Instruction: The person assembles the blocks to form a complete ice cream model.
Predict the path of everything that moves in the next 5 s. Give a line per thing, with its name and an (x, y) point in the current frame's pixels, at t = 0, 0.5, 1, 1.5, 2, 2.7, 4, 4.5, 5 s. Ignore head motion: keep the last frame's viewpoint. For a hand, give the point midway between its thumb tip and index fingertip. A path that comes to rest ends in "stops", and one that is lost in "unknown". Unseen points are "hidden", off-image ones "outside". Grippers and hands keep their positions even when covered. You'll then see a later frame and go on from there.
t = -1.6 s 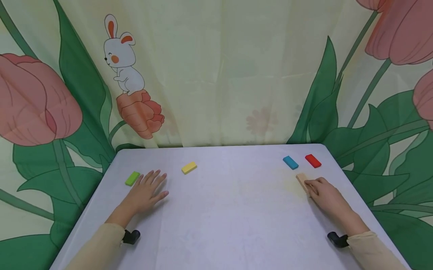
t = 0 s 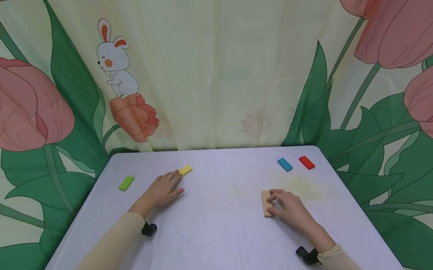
long natural wood block: (267, 204) (262, 208) (256, 212) (249, 217) (242, 221) (239, 224) hidden (238, 225) (238, 225)
yellow block: (185, 170) (185, 171) (187, 172) (188, 173) (190, 175) (196, 178) (211, 183) (219, 186) (223, 188)
left hand: (184, 183) (183, 183) (184, 184) (186, 185) (188, 187) (193, 190) (208, 195) (215, 198) (220, 199)
right hand: (270, 208) (264, 211) (257, 213) (249, 218) (243, 222) (241, 225) unknown

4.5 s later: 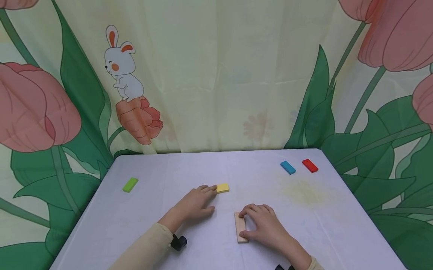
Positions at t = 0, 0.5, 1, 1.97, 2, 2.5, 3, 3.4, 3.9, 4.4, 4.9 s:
yellow block: (222, 188) (226, 190) (227, 190) (226, 189) (226, 189) (228, 189) (230, 190) (232, 191) (234, 195) (235, 200) (236, 202)
left hand: (218, 200) (222, 201) (223, 202) (216, 189) (216, 189) (221, 191) (223, 191) (225, 194) (227, 200) (229, 206) (230, 209)
right hand: (241, 228) (241, 228) (239, 228) (242, 196) (242, 195) (241, 192) (243, 193) (245, 195) (247, 200) stops

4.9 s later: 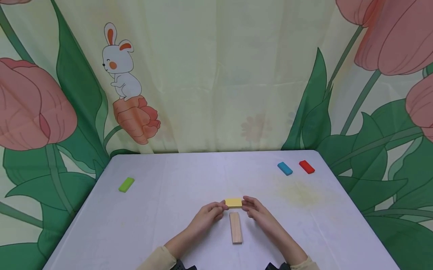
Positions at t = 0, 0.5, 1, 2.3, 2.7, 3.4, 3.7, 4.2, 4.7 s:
left hand: (227, 210) (228, 213) (230, 217) (234, 219) (239, 225) stops
right hand: (246, 204) (247, 205) (247, 207) (246, 210) (247, 208) (266, 195) (279, 186) (291, 179) (295, 175)

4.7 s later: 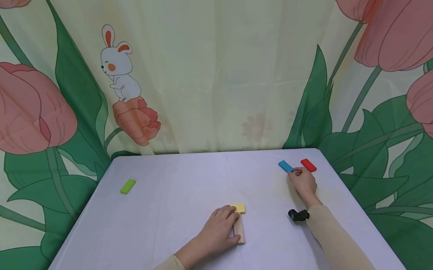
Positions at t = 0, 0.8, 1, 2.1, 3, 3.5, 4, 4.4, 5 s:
blue block: (286, 167) (278, 169) (275, 170) (255, 179) (241, 187) (237, 191) (234, 194) stops
left hand: (242, 227) (242, 227) (242, 226) (242, 227) (242, 227) (243, 227) (242, 227) (239, 211) (228, 194)
right hand: (296, 174) (289, 173) (286, 174) (265, 181) (251, 188) (247, 191) (244, 194) (247, 191) (249, 193)

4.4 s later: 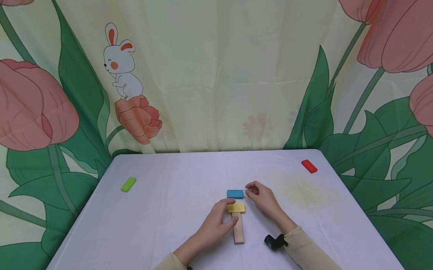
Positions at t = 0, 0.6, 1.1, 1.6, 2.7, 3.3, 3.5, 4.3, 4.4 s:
left hand: (239, 211) (229, 194) unknown
right hand: (248, 191) (249, 193) (250, 195) (250, 198) (250, 202) (248, 202) (249, 201) (298, 186) (304, 183)

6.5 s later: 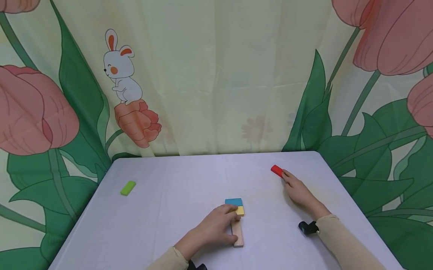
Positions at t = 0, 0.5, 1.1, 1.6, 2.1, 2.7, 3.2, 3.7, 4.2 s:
red block: (278, 171) (259, 176) (241, 183) (234, 187) (233, 188) (233, 189) (232, 189) (232, 192) (232, 195)
left hand: (241, 231) (240, 232) (241, 232) (242, 231) (241, 216) (228, 185) (228, 188) (228, 192) (229, 197)
right hand: (286, 177) (266, 183) (251, 190) (246, 194) (248, 185) (246, 187) (246, 188) (246, 191) (246, 193)

